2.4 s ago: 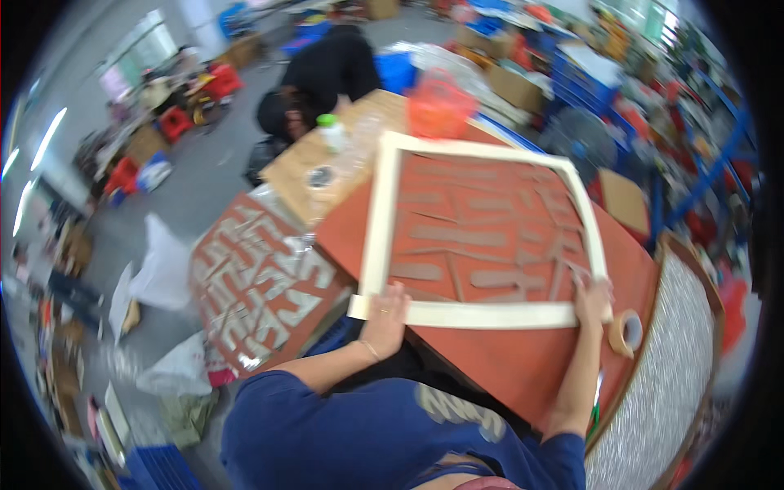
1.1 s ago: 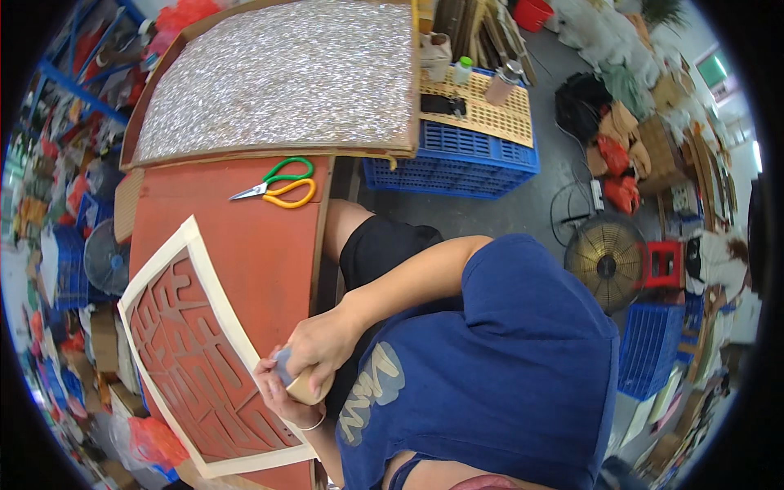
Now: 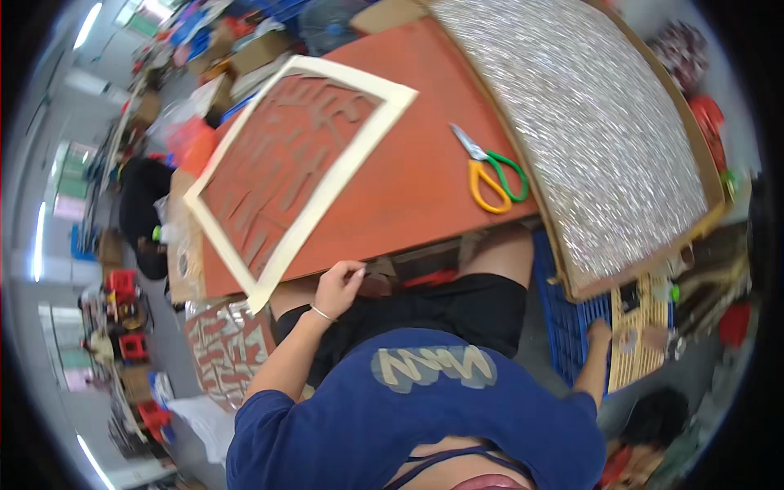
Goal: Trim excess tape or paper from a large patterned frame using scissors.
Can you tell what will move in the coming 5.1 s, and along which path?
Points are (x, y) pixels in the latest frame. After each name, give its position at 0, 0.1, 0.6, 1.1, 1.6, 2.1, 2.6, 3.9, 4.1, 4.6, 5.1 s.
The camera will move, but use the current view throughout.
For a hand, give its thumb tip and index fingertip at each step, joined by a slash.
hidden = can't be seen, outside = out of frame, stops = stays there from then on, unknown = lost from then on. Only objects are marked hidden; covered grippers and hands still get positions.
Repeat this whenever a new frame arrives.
brown patterned stencil sheet with cream tape border: (292, 165) (292, 165) (252, 192) (241, 196) (247, 191) (247, 192) (238, 215) (256, 189) (243, 193) (240, 197) hidden
left hand: (355, 276)/(353, 271) (326, 270)/(315, 255) (326, 273)/(286, 255) (301, 307)/(270, 289) (276, 308)/(269, 291) (273, 310)/(266, 294) (196, 285)/(191, 275) (361, 298)/(365, 269) (364, 297)/(367, 268) (367, 298)/(369, 269) (220, 322)/(214, 315)
right hand: (592, 317)/(596, 318) (506, 308)/(513, 320) (342, 162)/(358, 127) (318, 273)/(304, 226) (342, 201)/(346, 152) (386, 104)/(401, 96) (401, 256)/(393, 248) (337, 100)/(362, 71) unknown

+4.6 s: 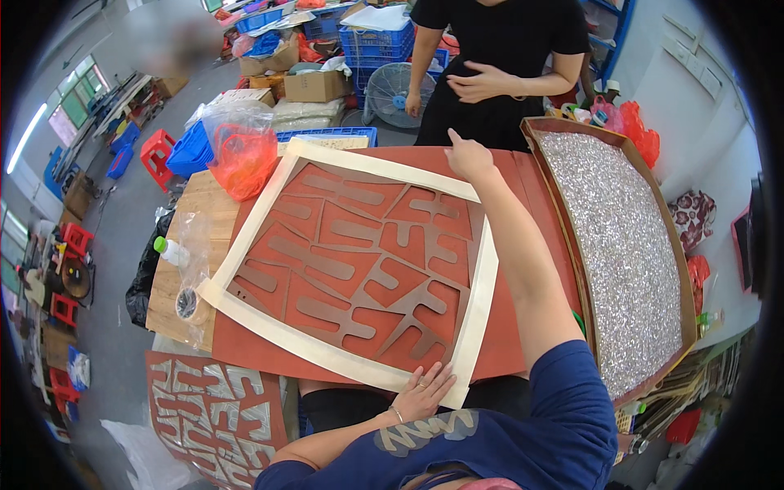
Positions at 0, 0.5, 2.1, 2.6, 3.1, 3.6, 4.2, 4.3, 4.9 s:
brown patterned stencil sheet with cream tape border: (355, 260) hidden (369, 252) (375, 258) (356, 272) (416, 267) (365, 266) (366, 261) (367, 256)
left hand: (436, 401)/(454, 378) (398, 438)/(420, 437) (438, 433)/(459, 396) (437, 395)/(446, 363) (415, 412)/(432, 393) (381, 412)/(391, 403) (260, 305)/(243, 285) (340, 360)/(318, 341) (374, 410)/(380, 409)

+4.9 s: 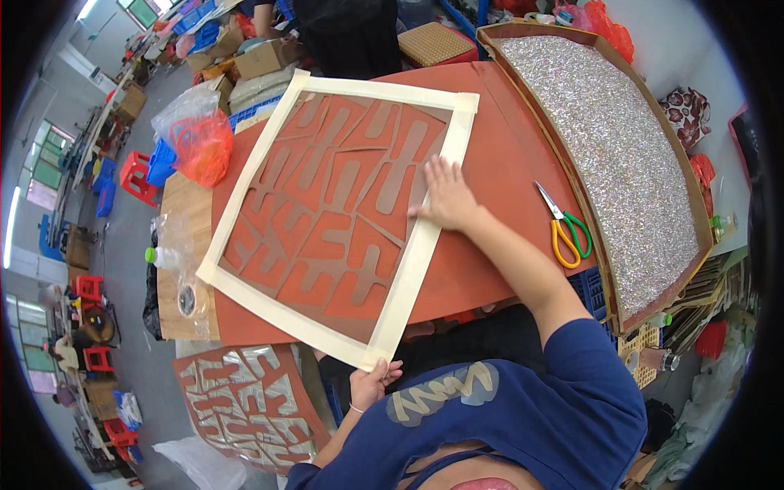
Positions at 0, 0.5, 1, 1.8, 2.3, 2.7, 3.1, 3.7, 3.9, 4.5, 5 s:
brown patterned stencil sheet with cream tape border: (341, 202) (333, 207) (340, 202) (347, 194) (348, 190) (349, 190) (367, 177) (383, 187) stops
left hand: (382, 360)/(389, 357) (382, 363)/(388, 361) (354, 356)/(360, 348) (356, 353)/(363, 352) (356, 349)/(365, 348) (366, 349)/(370, 342) (446, 327)/(460, 328) (386, 328)/(377, 272) (328, 347)/(316, 303) (261, 444)/(247, 420) (272, 477)/(258, 452)
right hand: (410, 212)/(432, 163) (446, 116)/(471, 96) (474, 107)/(485, 107) (451, 107)/(486, 78) (433, 173)/(458, 137) (506, 214)/(518, 191) (561, 244)/(564, 232) (559, 242)/(560, 240) (561, 242)/(563, 240) (562, 239)/(563, 235) (557, 237)/(561, 237)

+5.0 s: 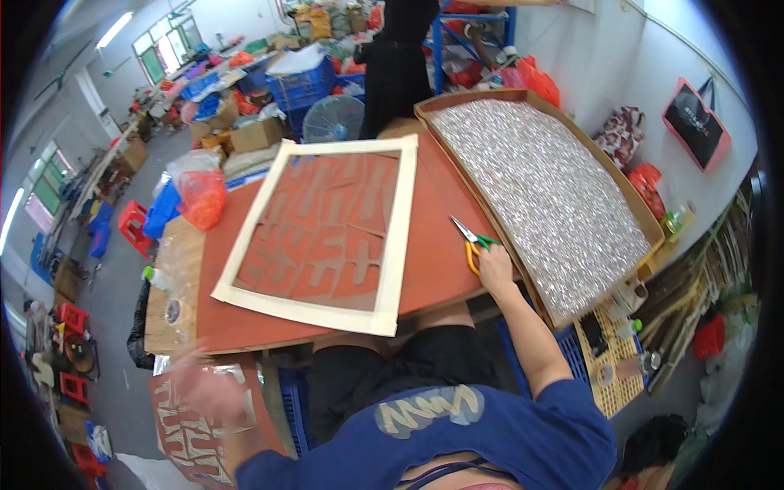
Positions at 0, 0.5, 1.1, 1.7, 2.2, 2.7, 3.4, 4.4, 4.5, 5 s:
brown patterned stencil sheet with cream tape border: (323, 227) (325, 221) (344, 228) (347, 234) (348, 236) (346, 237) stops
scissors with green and yellow handles: (474, 243) (475, 243) (471, 318) (456, 329) (450, 331) (447, 331) stops
left hand: (203, 375)/(200, 357) (360, 322)/(369, 327) (418, 307)/(423, 310) (440, 302)/(441, 309) (444, 305)/(444, 307) (445, 308)/(445, 313) (446, 311)/(446, 315) (446, 318)/(445, 318) stops
right hand: (479, 257)/(484, 257) (481, 276)/(486, 270) (469, 345)/(475, 332) (452, 365)/(457, 335) (446, 364)/(455, 337) (446, 362)/(456, 340) (449, 357)/(457, 341) (448, 345)/(455, 329) stops

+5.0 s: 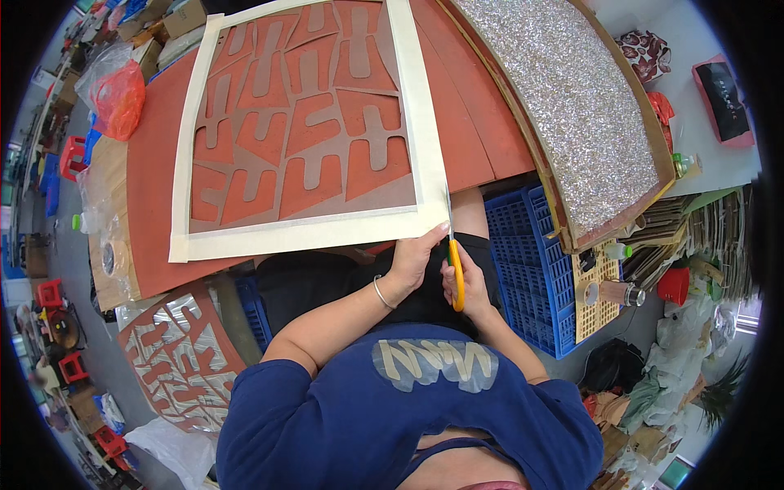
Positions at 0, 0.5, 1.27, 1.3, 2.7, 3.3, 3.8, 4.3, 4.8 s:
scissors with green and yellow handles: (454, 250) (452, 246) (451, 232) (451, 233) (470, 214) (503, 230) (506, 234) (485, 117) (484, 116)
thin trimmed strip of cream tape: hidden hidden hidden hidden hidden (456, 199) (383, 134) (301, 190) (442, 204)
left hand: (445, 226)/(443, 223) (442, 227)/(442, 226) (442, 238)/(444, 236) (441, 237)/(444, 235) (441, 269)/(444, 277) (472, 209)/(472, 176) (383, 138)/(386, 134) (272, 181)/(272, 177) (422, 168)/(425, 162)
right hand: (443, 266)/(450, 239) (444, 259)/(446, 237) (447, 243)/(440, 232) (447, 242)/(440, 232) (480, 219)/(454, 217) (509, 244)/(486, 232) (516, 249)/(491, 225) (482, 135)/(499, 102) (444, 181)/(438, 163)

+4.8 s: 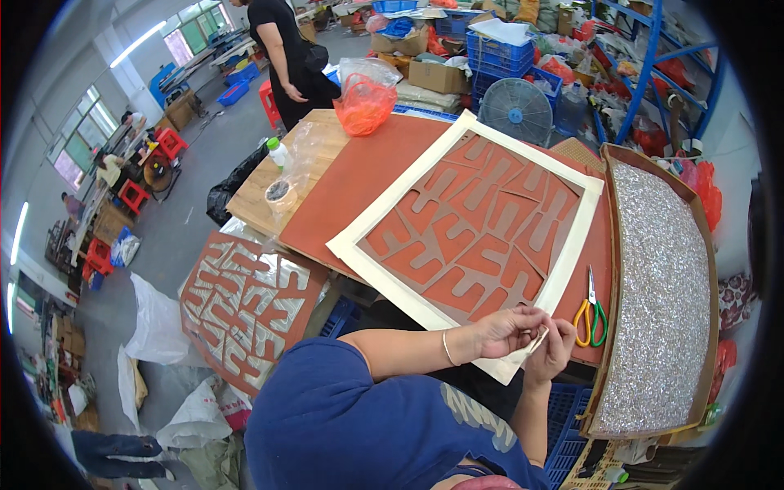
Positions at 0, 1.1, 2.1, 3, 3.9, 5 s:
thin trimmed strip of cream tape: (534, 342) (514, 307) (518, 319) (517, 314) (519, 321) hidden
left hand: (538, 314)/(541, 312) (512, 303)/(517, 306) (508, 318)/(516, 315) (516, 311)/(517, 318) (515, 314)/(523, 319) (493, 351)/(496, 349)
right hand: (544, 330)/(549, 316) (508, 326)/(511, 310) (513, 327)/(518, 320) (517, 326)/(521, 310) (522, 323)/(523, 318) (582, 327)/(592, 317)

